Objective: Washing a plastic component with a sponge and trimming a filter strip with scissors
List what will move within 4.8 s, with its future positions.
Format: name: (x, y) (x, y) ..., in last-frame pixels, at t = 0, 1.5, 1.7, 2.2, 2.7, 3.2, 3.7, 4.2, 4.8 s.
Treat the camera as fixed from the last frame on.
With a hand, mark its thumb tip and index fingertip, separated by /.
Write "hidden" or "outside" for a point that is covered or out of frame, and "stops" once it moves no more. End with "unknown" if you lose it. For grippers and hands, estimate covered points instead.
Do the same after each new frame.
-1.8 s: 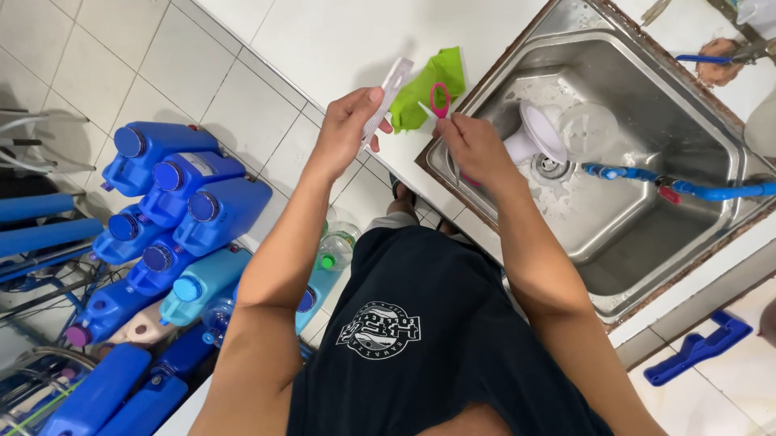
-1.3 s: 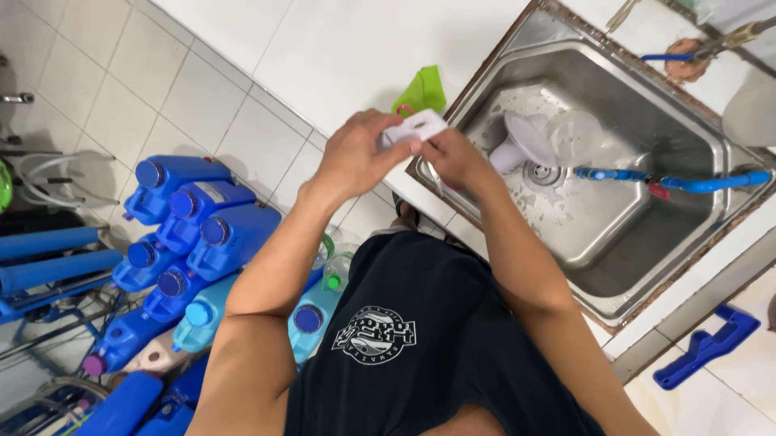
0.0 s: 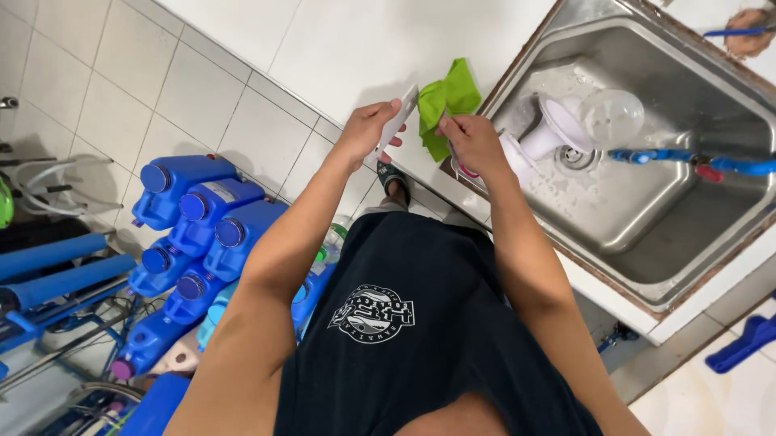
white slotted plastic grille: (398, 119) (420, 138) (418, 132) (421, 140) (422, 135) (421, 136) (423, 138) (425, 135) (432, 126)
pink-handled scissors: (456, 148) (461, 162) (465, 151) (466, 148) (465, 165) (469, 160) (480, 151) (466, 157) (455, 168)
green cloth: (446, 105) (457, 113) (455, 111) (460, 111) (461, 112) (460, 113) (461, 116) (461, 113) (460, 108)
left hand: (400, 102)/(403, 109) (422, 127)/(423, 134) (418, 122)/(419, 129) (426, 119)/(428, 130) (428, 110)/(429, 119) (428, 111)/(430, 120) (427, 114)/(432, 124) (428, 115)/(433, 126) (434, 118)/(434, 122)
right hand: (442, 118)/(446, 145) (447, 141)/(446, 157) (453, 140)/(450, 157) (457, 132)/(454, 147) (451, 145)/(451, 160) (459, 140)/(459, 158) (467, 137)/(470, 153) (451, 146)/(463, 163) (447, 149)/(458, 161)

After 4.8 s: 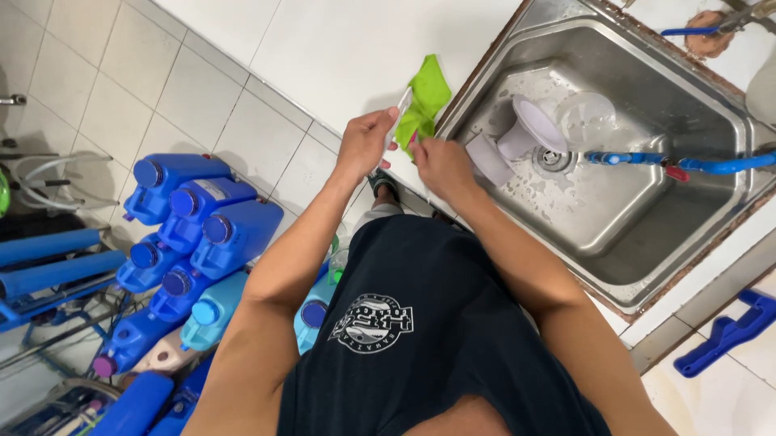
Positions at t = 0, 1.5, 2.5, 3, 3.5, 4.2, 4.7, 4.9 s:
white slotted plastic grille: (396, 119) (394, 126) (397, 119) (398, 118) (386, 112) (365, 110) (369, 105) (366, 104)
pink-handled scissors: (424, 163) (440, 128) (448, 114) (441, 106) (453, 109) (423, 149) (418, 145) (413, 163)
left hand: (397, 110)/(400, 115) (395, 104)/(402, 116) (390, 97)/(402, 106) (395, 96)/(405, 105) (374, 84)/(393, 102) (349, 89)/(378, 92) (354, 86)/(380, 86) (349, 82)/(375, 80)
right hand: (415, 144)/(428, 157) (419, 118)/(426, 117) (429, 106)/(433, 116) (424, 97)/(427, 111) (429, 97)/(435, 109) (403, 142)/(435, 155) (397, 145)/(425, 157) (400, 164)/(429, 171)

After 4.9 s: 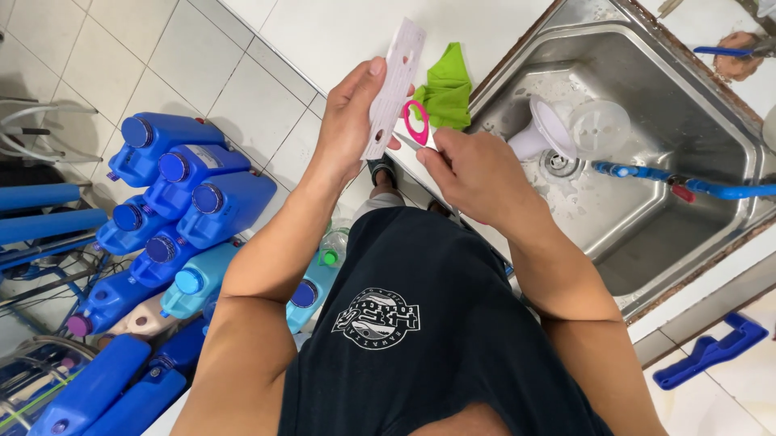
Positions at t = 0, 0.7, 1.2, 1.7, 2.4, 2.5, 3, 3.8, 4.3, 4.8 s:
white slotted plastic grille: (394, 90) (405, 86) (399, 80) (413, 93) (422, 108) (417, 101) (427, 107) (413, 102) (409, 113) (414, 117)
pink-handled scissors: (434, 157) (424, 176) (470, 167) (525, 154) (535, 149) (533, 151) (535, 160) (517, 157) stops
left hand: (381, 64)/(406, 65) (388, 58)/(412, 61) (378, 49)/(419, 54) (389, 56)/(451, 74) (422, 104)/(437, 88) (420, 101)/(427, 87) (436, 109)/(438, 111) (398, 96)/(414, 105) (398, 87)/(423, 77) (398, 93)/(423, 81)
right hand: (420, 157)/(449, 168) (407, 163)/(432, 173) (446, 155)/(480, 172) (512, 137)/(535, 162) (526, 132)/(530, 158) (524, 134)/(528, 160) (528, 144)/(532, 169) (509, 140)/(513, 162) (510, 145)/(516, 166) (508, 145)/(517, 169)

